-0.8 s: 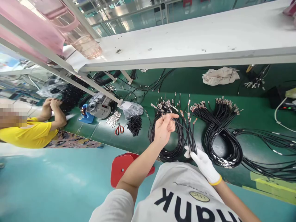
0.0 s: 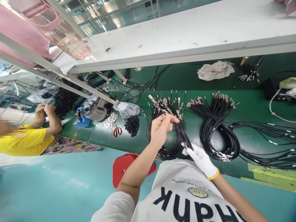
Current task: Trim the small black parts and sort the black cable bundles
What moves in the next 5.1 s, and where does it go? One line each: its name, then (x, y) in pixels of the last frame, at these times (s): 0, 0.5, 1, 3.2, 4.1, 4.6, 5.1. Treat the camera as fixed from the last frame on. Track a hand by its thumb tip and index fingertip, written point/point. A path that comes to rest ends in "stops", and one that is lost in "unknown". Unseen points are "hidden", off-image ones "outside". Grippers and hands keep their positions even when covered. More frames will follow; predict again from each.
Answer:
left hand: (169, 116)/(177, 124) (193, 141)/(193, 144) (154, 106)/(162, 109) (182, 124)/(177, 126) (178, 123)/(178, 132) (189, 125)/(190, 127) (189, 125)/(186, 128)
right hand: (187, 149)/(182, 144) (188, 148)/(185, 148) (188, 149)/(185, 148) (190, 140)/(187, 138) (191, 138)/(189, 137) (187, 141)/(184, 139) (187, 139)/(187, 133)

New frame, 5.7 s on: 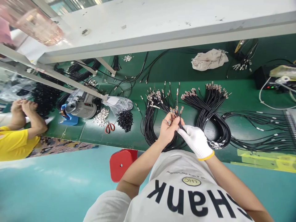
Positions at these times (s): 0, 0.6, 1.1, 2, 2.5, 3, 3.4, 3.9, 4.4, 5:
bundle of black cables with copper connectors: (179, 124) (178, 129) (175, 130) (178, 129) (177, 129) (176, 127) (176, 131) (175, 133) (178, 131) (178, 132)
left hand: (180, 118)/(179, 120) (175, 118)/(179, 124) (165, 110)/(170, 109) (187, 125)/(186, 123) (177, 114)/(176, 119) (177, 115)/(176, 119) (172, 113)/(175, 118) (181, 124)/(185, 122) (188, 126)/(189, 122) (179, 119)/(186, 118)
right hand: (179, 130)/(180, 134) (187, 130)/(182, 127) (189, 135)/(184, 132) (183, 138)/(180, 141) (181, 143)/(181, 144) (182, 132)/(181, 131) (185, 144)/(188, 147) (183, 131)/(181, 139) (183, 131)/(183, 138) (186, 128)/(185, 128)

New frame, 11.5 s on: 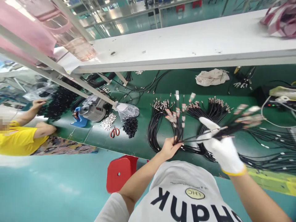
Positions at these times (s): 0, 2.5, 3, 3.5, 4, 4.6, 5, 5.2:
bundle of black cables with copper connectors: (192, 139) (189, 129) (189, 128) (187, 130) (189, 135) (187, 131) (188, 133) (189, 132)
left hand: (182, 142)/(177, 146) (190, 123)/(182, 118) (187, 123)/(182, 121) (189, 130)/(188, 119) (181, 123)/(181, 123) (186, 129)/(183, 122) (184, 128)/(181, 129) (189, 134)/(185, 128)

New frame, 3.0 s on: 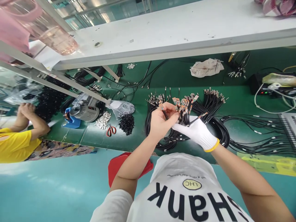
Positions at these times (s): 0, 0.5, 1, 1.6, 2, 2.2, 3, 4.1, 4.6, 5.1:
bundle of black cables with copper connectors: (183, 120) (182, 121) (184, 126) (181, 122) (183, 125) (184, 123) (181, 120) (194, 128) (192, 129) (189, 123)
left hand: (181, 114)/(176, 113) (183, 121)/(182, 110) (174, 115)/(175, 115) (180, 121)/(177, 114) (178, 120)/(175, 121) (183, 125)/(179, 120) (184, 115)/(181, 113) (191, 123)/(183, 126) (191, 127)/(180, 131) (146, 97)/(140, 102)
right hand: (174, 126)/(176, 126) (176, 131)/(176, 127) (180, 126)/(178, 120) (175, 128)/(175, 125) (180, 128)/(178, 120) (179, 130)/(177, 119) (174, 122)/(179, 125) (192, 108)/(185, 102) (186, 117)/(179, 112) (222, 100)/(210, 102)

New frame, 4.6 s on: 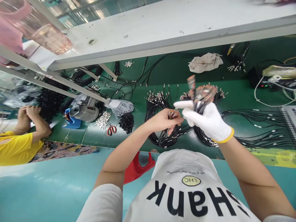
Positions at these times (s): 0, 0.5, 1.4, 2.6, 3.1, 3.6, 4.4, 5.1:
bundle of black cables with copper connectors: (190, 123) (186, 118) (164, 114) (183, 115) (172, 124) (174, 109) (171, 107) (174, 108)
left hand: (188, 122)/(178, 126) (142, 92)/(137, 98) (162, 90)/(162, 102) (123, 74)/(134, 92) (132, 73)/(129, 97) (195, 122)/(187, 108) (187, 111)/(178, 100) (193, 110)/(182, 105)
right hand: (183, 111)/(177, 107) (219, 92)/(207, 95) (165, 121)/(169, 123) (212, 89)/(201, 96) (197, 97)/(190, 105) unknown

